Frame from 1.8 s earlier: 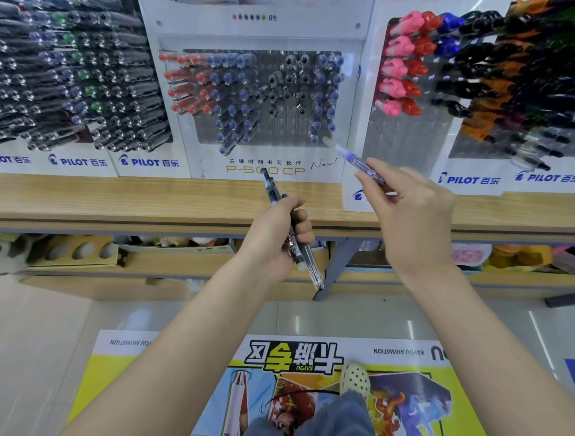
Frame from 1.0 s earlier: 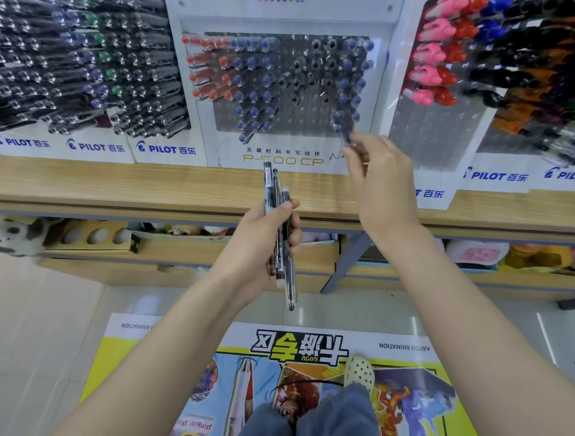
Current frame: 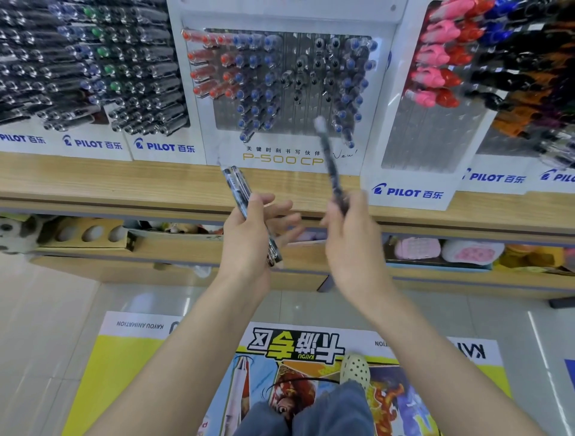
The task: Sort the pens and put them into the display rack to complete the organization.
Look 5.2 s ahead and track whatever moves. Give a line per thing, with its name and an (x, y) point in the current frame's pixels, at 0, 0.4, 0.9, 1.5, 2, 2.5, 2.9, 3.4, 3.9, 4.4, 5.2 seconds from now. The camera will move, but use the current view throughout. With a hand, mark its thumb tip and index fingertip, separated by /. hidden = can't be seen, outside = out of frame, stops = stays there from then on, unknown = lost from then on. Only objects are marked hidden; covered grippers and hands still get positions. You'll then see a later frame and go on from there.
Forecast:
blue capped pen: (348, 138) (348, 138) (348, 138) (348, 138) (348, 141) (359, 159) (359, 156) (355, 132) (347, 125) (350, 127) hidden
bunch of black capped pens: (252, 214) (265, 211) (270, 207) (288, 164) (268, 189) (270, 183) (266, 189) (263, 186) (265, 179) (262, 182) (270, 203)
black capped pen: (332, 169) (335, 117) (344, 118) (315, 162) (305, 208) (309, 203) (304, 210) (300, 207) (303, 203) (298, 201) (349, 123)
left hand: (259, 191)/(278, 195) (274, 205)/(285, 204) (279, 199)/(293, 203) (318, 163)/(320, 174) (298, 185)/(294, 199) (303, 180)/(296, 194) (297, 190)/(291, 199) (294, 186)/(287, 197) (295, 180)/(293, 193) (282, 183)/(293, 182) (279, 198)/(294, 194)
right hand: (330, 196)/(329, 205) (351, 138)/(355, 147) (347, 136)/(360, 155) (327, 193)/(322, 217) (340, 146)/(341, 129) (362, 163)/(360, 151) (361, 158)/(359, 145) (352, 133)/(356, 123) (350, 126)/(355, 126) (311, 197)/(300, 211) (350, 125)/(353, 109)

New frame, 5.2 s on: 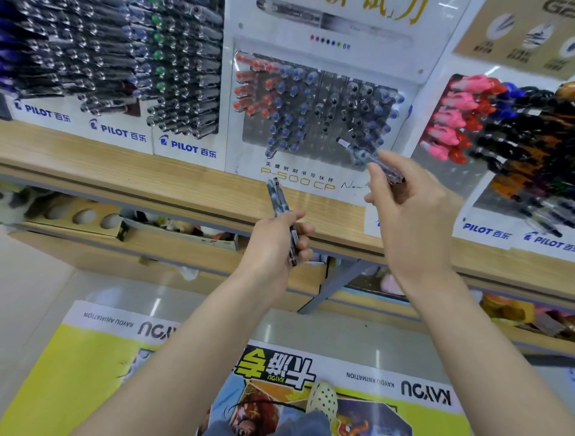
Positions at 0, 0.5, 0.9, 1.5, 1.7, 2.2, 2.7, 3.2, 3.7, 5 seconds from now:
bunch of black capped pens: (284, 218) (274, 214) (276, 208) (273, 201) (277, 201) (291, 231) hidden hidden hidden hidden
black capped pen: (370, 160) (354, 145) (349, 140) (341, 132) (342, 129) (342, 129) hidden hidden hidden hidden
black capped pen: hidden hidden hidden hidden hidden (305, 235) (310, 219) (373, 224) (357, 250) (352, 153)
black capped pen: hidden hidden hidden hidden hidden hidden (278, 201) (301, 210) (312, 227) (291, 203)
left hand: (293, 215)/(307, 214) (284, 211)/(296, 208) (288, 205)/(300, 204) (286, 198)/(298, 197) (290, 196)/(303, 198) (308, 232)/(323, 233) (301, 193)/(311, 201) (321, 219)/(336, 218) (341, 221)/(344, 228) (289, 213)/(295, 204)
right hand: (374, 163)/(377, 149) (350, 151)/(356, 133) (337, 135)/(347, 132) (337, 132)/(344, 131) (339, 136)/(344, 127) (302, 213)/(293, 229) (315, 232)/(303, 216) (384, 223)/(377, 212) (359, 233)/(338, 255) (354, 163)/(359, 163)

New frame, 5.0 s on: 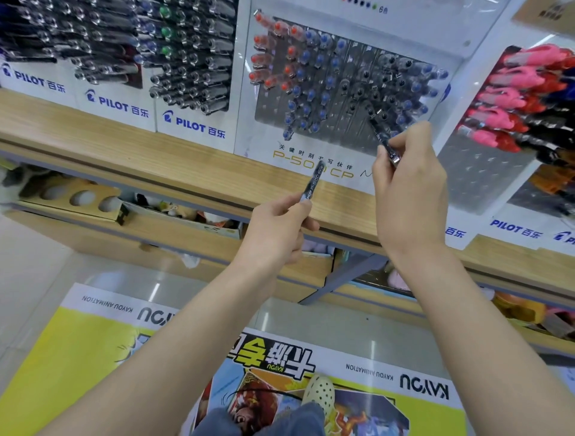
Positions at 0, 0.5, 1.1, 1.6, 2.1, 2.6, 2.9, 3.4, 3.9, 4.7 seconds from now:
black capped pen: (383, 137) (377, 127) (378, 121) hidden hidden hidden hidden hidden hidden hidden
black capped pen: (309, 191) (307, 182) (315, 187) (349, 153) (427, 137) (433, 149) (408, 163) (365, 142) (364, 126) (362, 124)
left hand: (306, 202)/(312, 192) (300, 195)/(312, 197) (316, 184)/(328, 188) (358, 168)/(363, 159) (369, 126)/(369, 107) (326, 110)/(349, 95) (314, 117)/(343, 98) (286, 140)/(320, 116) (283, 134)/(311, 119) (278, 139)/(304, 120)
right hand: (384, 148)/(390, 148) (376, 138)/(384, 131) (378, 124)/(383, 133) (365, 170)/(354, 178) (433, 153)/(428, 148) (436, 164)/(444, 167) (414, 175)/(417, 161) (366, 162)/(374, 144) (362, 130)/(373, 129) (368, 131)/(369, 126)

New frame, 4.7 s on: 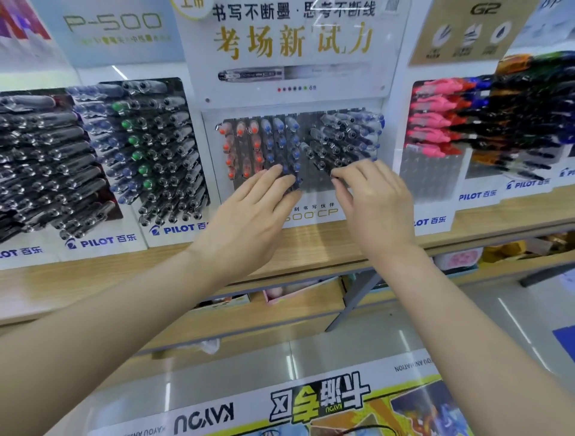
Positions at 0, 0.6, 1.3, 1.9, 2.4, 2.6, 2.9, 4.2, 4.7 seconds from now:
left hand: (272, 215)/(284, 188) (275, 246)/(277, 220) outside unknown
right hand: (340, 176)/(339, 173) (342, 191)/(349, 194) (267, 420)/(262, 397) unknown

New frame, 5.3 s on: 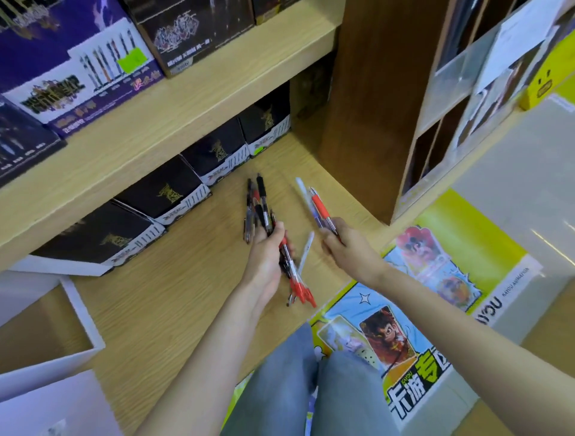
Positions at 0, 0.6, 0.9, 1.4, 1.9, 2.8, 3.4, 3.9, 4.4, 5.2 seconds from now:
bunch of red, black and blue pens: (281, 247) (400, 286) (500, 335) outside outside outside outside outside outside outside
small bunch of red and blue pens: (319, 211) (440, 310) (561, 383) outside outside hidden hidden hidden hidden hidden
left hand: (282, 223)/(284, 225) (421, 282)/(427, 284) (535, 339)/(553, 347) outside outside outside outside outside outside outside
right hand: (320, 227)/(322, 237) (428, 322)/(429, 329) (542, 390)/(537, 385) outside outside outside outside unknown

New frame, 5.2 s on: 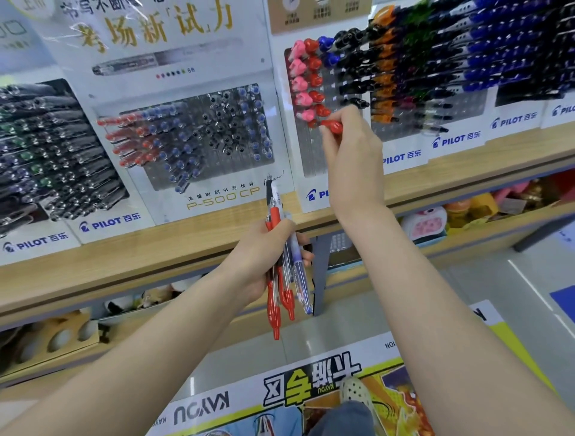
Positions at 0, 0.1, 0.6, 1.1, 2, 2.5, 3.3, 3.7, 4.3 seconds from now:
bunch of red, black and blue pens: (284, 256) (283, 255) (281, 252) (268, 246) (248, 253) (219, 267) (216, 271) (210, 279) (203, 275)
blue capped pen: (298, 268) (298, 267) (296, 264) (284, 252) (298, 207) (280, 178) (275, 178) (271, 177) (257, 166)
left hand: (298, 223)/(303, 235) (297, 221)/(303, 235) (295, 221)/(302, 233) (283, 211)/(291, 226) (261, 218)/(274, 226) (236, 226)/(235, 240) (235, 230)/(232, 249) (229, 238)/(227, 255) (216, 226)/(222, 245)
right hand: (324, 125)/(326, 125) (324, 122)/(326, 123) (329, 126)/(333, 125) (315, 118)/(324, 117) (315, 214)/(311, 219) (287, 180)/(284, 183) (277, 179)/(280, 175) (274, 179)/(277, 183) (256, 171)/(261, 162)

